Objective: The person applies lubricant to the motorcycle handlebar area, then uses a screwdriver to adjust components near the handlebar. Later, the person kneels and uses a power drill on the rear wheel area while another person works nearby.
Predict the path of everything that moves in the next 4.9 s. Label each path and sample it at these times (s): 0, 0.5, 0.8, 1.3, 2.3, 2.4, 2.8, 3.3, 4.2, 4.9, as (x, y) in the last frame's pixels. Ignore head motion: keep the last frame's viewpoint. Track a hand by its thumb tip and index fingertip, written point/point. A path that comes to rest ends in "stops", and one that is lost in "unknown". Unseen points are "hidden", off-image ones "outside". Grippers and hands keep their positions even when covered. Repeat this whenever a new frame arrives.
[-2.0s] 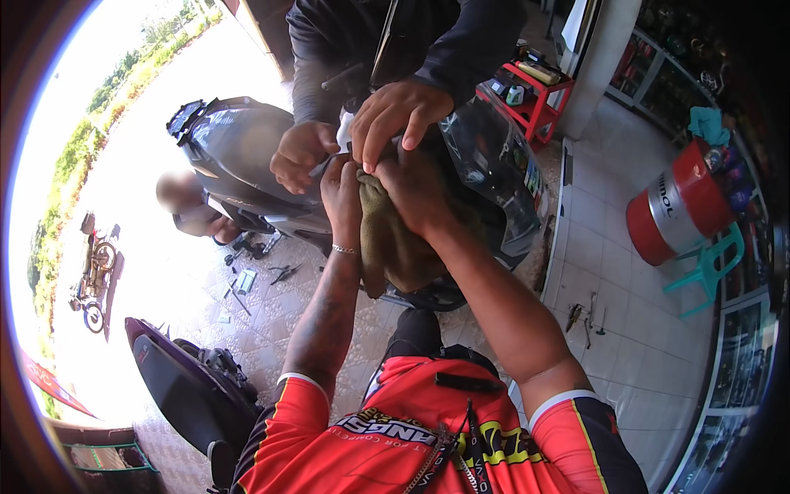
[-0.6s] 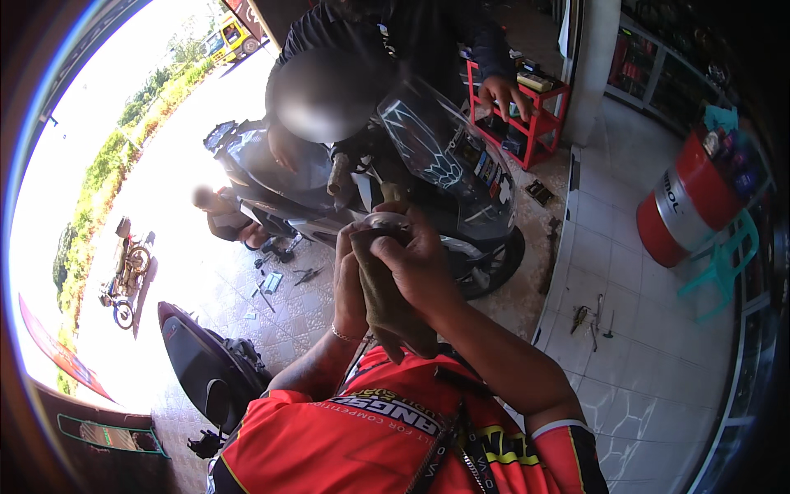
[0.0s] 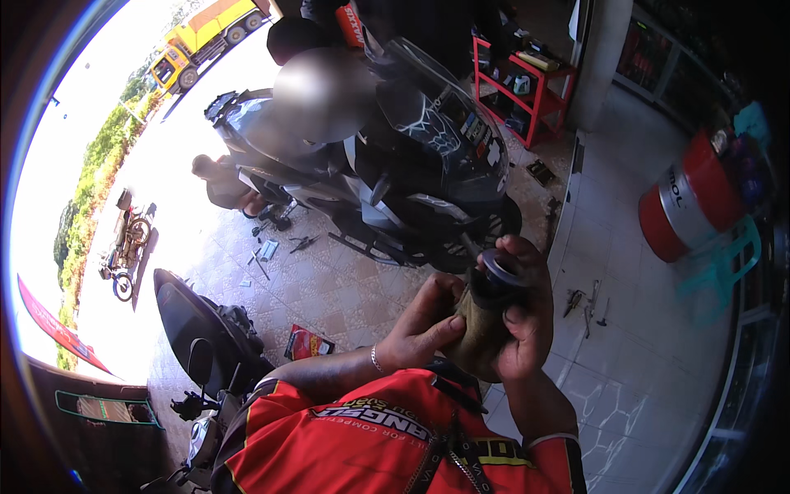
olive green rag: (475, 336) (396, 316) (356, 267) (351, 274) (332, 207) (332, 204) (331, 203) (332, 195) (336, 188) (338, 182)
dark handlebar grip with red logo: (496, 279) (455, 231) (418, 231) (398, 247) (320, 164) (317, 161) (322, 165) (327, 165) (308, 153) (319, 167)
left hand: (461, 320)/(466, 289) (384, 301)/(375, 291) (349, 266)/(343, 261) (342, 256)/(336, 255) (330, 200)/(324, 199) (330, 197)/(324, 196) (333, 190)/(328, 187) (333, 185)/(328, 184) (342, 178)/(337, 177) (338, 178)/(334, 177)
right hand: (513, 305)/(507, 236) (494, 209)/(512, 163) (431, 200)/(408, 199) (384, 268)/(398, 226) (312, 173)/(321, 146) (308, 171)/(318, 142) (312, 177)/(323, 141) (316, 176)/(326, 144) (295, 163)/(312, 129) (314, 174)/(318, 140)

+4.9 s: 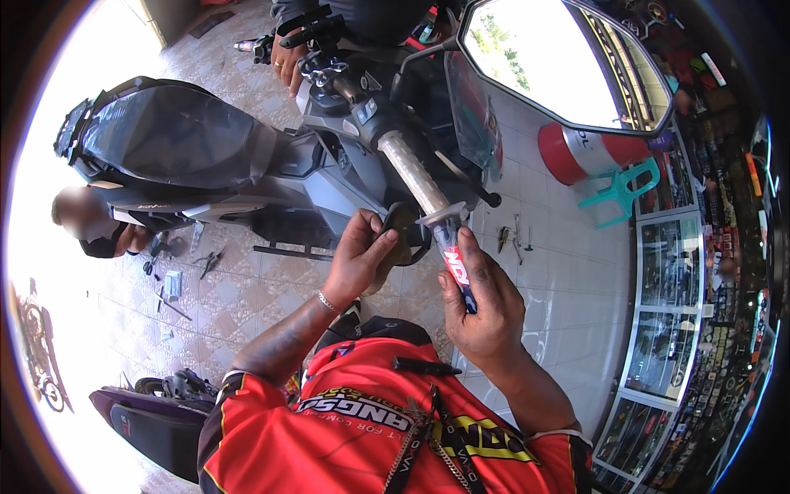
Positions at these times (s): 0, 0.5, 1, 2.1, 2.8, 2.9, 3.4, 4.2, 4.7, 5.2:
olive green rag: (395, 241) (404, 272) (399, 265) (371, 242) (378, 252) (376, 260) (376, 281) (384, 253) (379, 251) (385, 247)
dark handlebar grip with red logo: (456, 263) (453, 244) (436, 230) (449, 240) (453, 242) (453, 242) (453, 242) (453, 234) (450, 235) (448, 228)
left hand: (393, 234)/(379, 231) (404, 257)/(392, 255) (401, 244)/(388, 243) (399, 245)/(385, 244) (386, 247)/(373, 245) (381, 248)/(368, 248) (379, 262)/(365, 264) (390, 238)/(376, 237) (383, 229)/(369, 228) (391, 226)/(376, 225)
right hand: (449, 276)/(466, 228) (452, 268)/(460, 216) (437, 262)/(452, 209) (430, 265)/(443, 222) (392, 262)/(398, 222) (380, 265)/(379, 227) (500, 290)/(510, 262) (453, 284)/(454, 225) (446, 261)/(454, 220) (447, 250)/(452, 219)

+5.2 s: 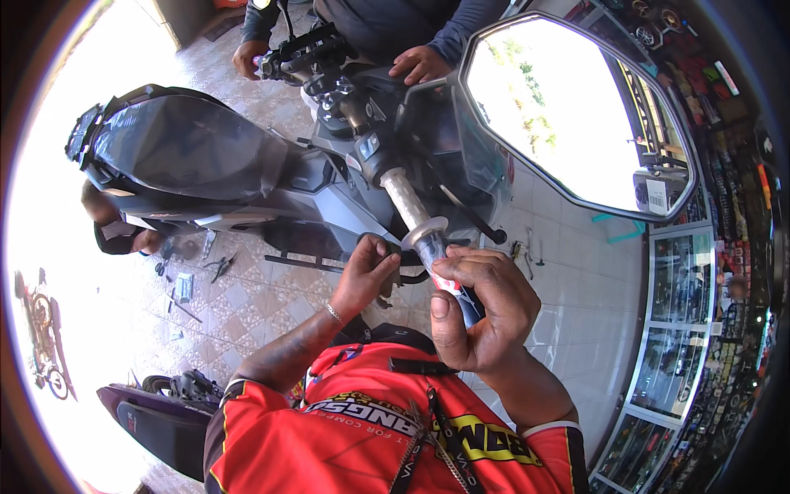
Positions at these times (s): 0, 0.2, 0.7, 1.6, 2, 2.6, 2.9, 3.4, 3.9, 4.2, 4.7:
olive green rag: (390, 274) (392, 273) (395, 275) (396, 274) hidden hidden hidden hidden hidden (374, 244) (338, 143)
dark handlebar grip with red logo: (447, 274) (447, 275) (442, 276) (436, 268) (428, 251) (432, 257) (432, 258) (431, 254) (430, 257) (434, 259) (437, 260)
left hand: (397, 254)/(382, 251) (400, 255)/(386, 251) (402, 257)/(399, 234) (408, 255)/(405, 235) (409, 252)/(403, 229) (402, 260)/(401, 236) (408, 255)/(397, 244) (409, 258)/(395, 250) (408, 255)/(395, 249) (377, 232)/(364, 222) (365, 137)/(347, 121)
right hand: (442, 302)/(450, 268) (437, 309)/(447, 266) (427, 302)/(440, 260) (431, 294)/(431, 254) (420, 283)/(418, 244) (519, 342)/(460, 245) (497, 344)/(463, 237) (489, 324)/(475, 216) (499, 324)/(471, 225) (514, 348)/(463, 250) (525, 330)/(462, 253)

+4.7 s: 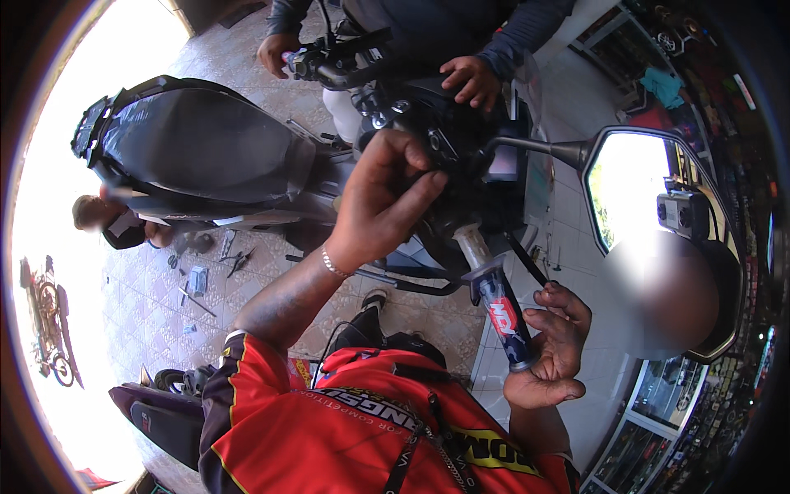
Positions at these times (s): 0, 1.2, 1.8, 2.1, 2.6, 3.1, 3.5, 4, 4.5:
olive green rag: (409, 185) (401, 146) (408, 132) (403, 141) (403, 142) (404, 142) (400, 144) (397, 146) (385, 161)
dark handlebar grip with red logo: (504, 316) (505, 318) (498, 300) (491, 290) (484, 273) (489, 278) (487, 281) (489, 285) (488, 290)
left hand: (439, 181)/(421, 160) (514, 166)/(497, 159) stops
right hand: (580, 393)/(529, 313) (562, 398)/(517, 324) (531, 400)/(507, 324) (503, 365)/(506, 326) (529, 354)/(500, 305) (542, 365)/(503, 303) (546, 412)/(516, 309) (563, 397)/(516, 322) (546, 373)/(514, 314)

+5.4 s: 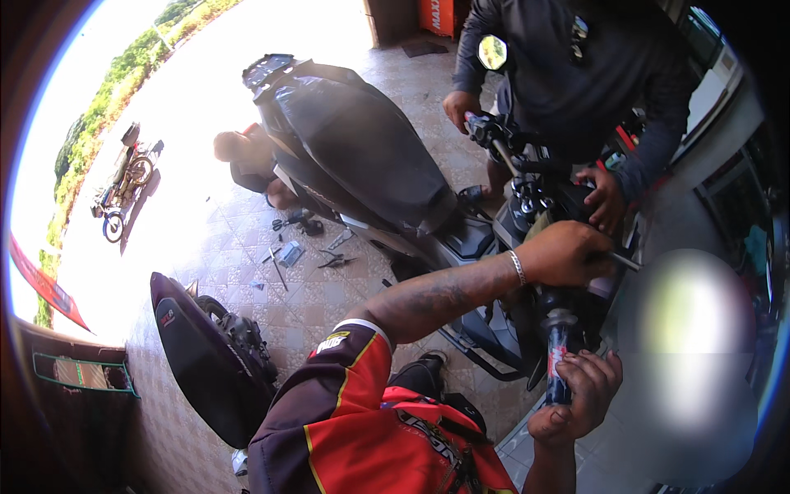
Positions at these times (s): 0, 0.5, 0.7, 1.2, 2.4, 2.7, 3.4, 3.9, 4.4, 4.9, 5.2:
olive green rag: (537, 232) (543, 224) (542, 224) (545, 226) (539, 228) (540, 230) (532, 235) (529, 242) (528, 242) (529, 238) (508, 294)
right hand: (559, 408)/(563, 371) (583, 450)/(568, 377) (576, 454)/(573, 387) (534, 473)/(575, 382) (525, 438)/(565, 369) (539, 471)/(578, 392) (561, 475)/(581, 427) (565, 454)/(574, 390) (571, 460)/(583, 392) (563, 452)/(603, 390) (557, 425)/(597, 375)

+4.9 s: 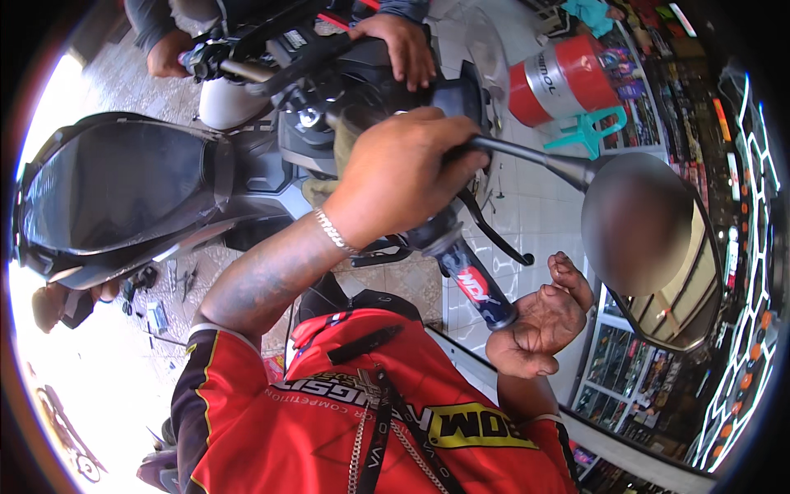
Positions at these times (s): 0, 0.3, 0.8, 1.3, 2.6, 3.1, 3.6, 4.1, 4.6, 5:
olive green rag: (338, 161) (362, 240) (361, 251) (372, 245) (413, 333) (473, 270) (525, 202) (574, 95) (552, 11) outside
left hand: (477, 161)/(465, 140) (464, 145)/(448, 126) (434, 128)/(422, 105) (421, 135)/(414, 103) (378, 327)/(355, 318) (468, 255)/(462, 251) (517, 186)/(511, 182) (569, 90)/(563, 82) (542, 21)/(535, 15) (494, 6)/(476, 3)
right hand: (553, 372)/(553, 290) (530, 357)/(535, 277) (474, 332)/(475, 322) (480, 300)/(467, 293) (495, 269)/(484, 253) (479, 278)/(463, 276) (533, 204)/(519, 201) (577, 87)/(572, 81) (564, 3)/(560, 1) outside

